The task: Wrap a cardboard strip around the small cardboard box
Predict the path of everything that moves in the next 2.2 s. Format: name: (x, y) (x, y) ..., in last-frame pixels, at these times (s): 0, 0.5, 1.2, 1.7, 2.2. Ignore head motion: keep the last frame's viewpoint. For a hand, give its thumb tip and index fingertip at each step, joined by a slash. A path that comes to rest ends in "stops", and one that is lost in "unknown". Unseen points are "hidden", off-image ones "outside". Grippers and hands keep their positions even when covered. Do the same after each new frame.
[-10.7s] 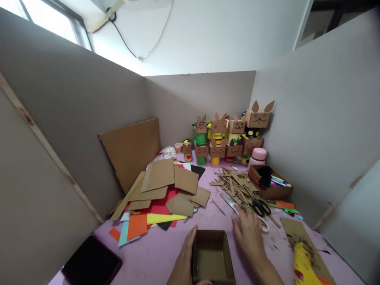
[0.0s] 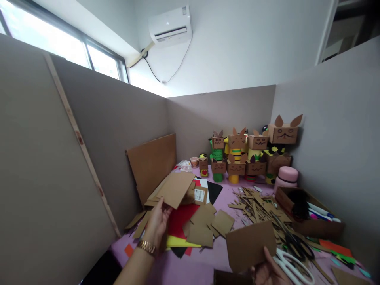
rectangular cardboard piece: (251, 245) (260, 249) (255, 249) stops
small cardboard offcut: (201, 226) (201, 226) (204, 216) (199, 221) hidden
left hand: (164, 196)/(167, 195) (222, 247)/(218, 215) (204, 216)/(202, 211) (194, 214)/(193, 214) unknown

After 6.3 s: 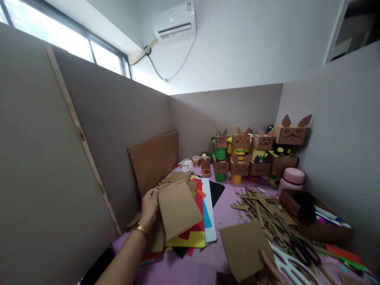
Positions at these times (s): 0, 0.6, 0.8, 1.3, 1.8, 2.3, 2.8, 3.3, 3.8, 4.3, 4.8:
rectangular cardboard piece: hidden (242, 242) (242, 245) (241, 247) (233, 237) (221, 219) (173, 192) (173, 192) (173, 192) (173, 192) (169, 189)
cardboard sheet with shipping label: (179, 208) (183, 220) (183, 220) (183, 220) (183, 220) (183, 220) (184, 226) (187, 224) (242, 259) (246, 249) (247, 244)
left hand: (158, 186)/(158, 187) (172, 204)/(167, 196) (228, 239)/(229, 234) (232, 256)/(233, 243) (216, 237)/(214, 235) (204, 228)/(203, 232) (181, 234)/(176, 213) (178, 248)/(191, 235) (222, 284)/(243, 283) (198, 206)/(199, 194) (190, 195)/(189, 186)

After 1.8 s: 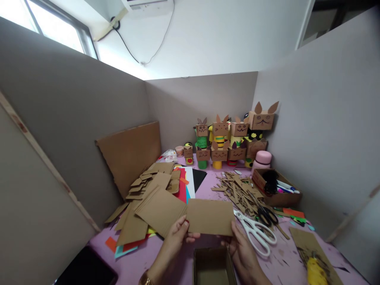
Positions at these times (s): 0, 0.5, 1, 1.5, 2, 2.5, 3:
rectangular cardboard piece: (210, 217) (200, 203) (152, 185) (152, 185) (152, 185) (152, 185) (148, 182)
cardboard sheet with shipping label: (160, 211) (160, 211) (163, 215) (165, 213) (210, 234) (218, 225) (218, 221)
left hand: (194, 219)/(194, 218) (183, 214)/(183, 217) (162, 223)/(157, 204) (159, 236)/(173, 222) (197, 258)/(215, 253) (180, 195)/(181, 183) (172, 185)/(171, 177)
right hand: (228, 221)/(224, 217) (231, 222)/(225, 219) (231, 225)/(222, 222) (231, 224)/(225, 222) (238, 222)/(223, 226) (231, 229)/(226, 221) (231, 227)/(227, 221)

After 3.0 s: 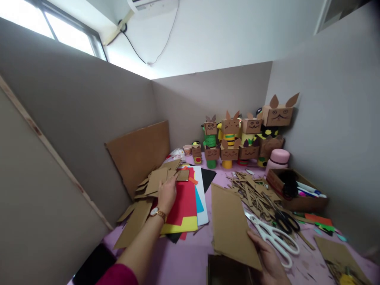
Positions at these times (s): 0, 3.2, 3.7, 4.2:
rectangular cardboard piece: (157, 181) (165, 185) stops
left hand: (181, 184)/(179, 176) (135, 180)/(132, 181) (135, 186)/(132, 186) (181, 207)/(183, 212)

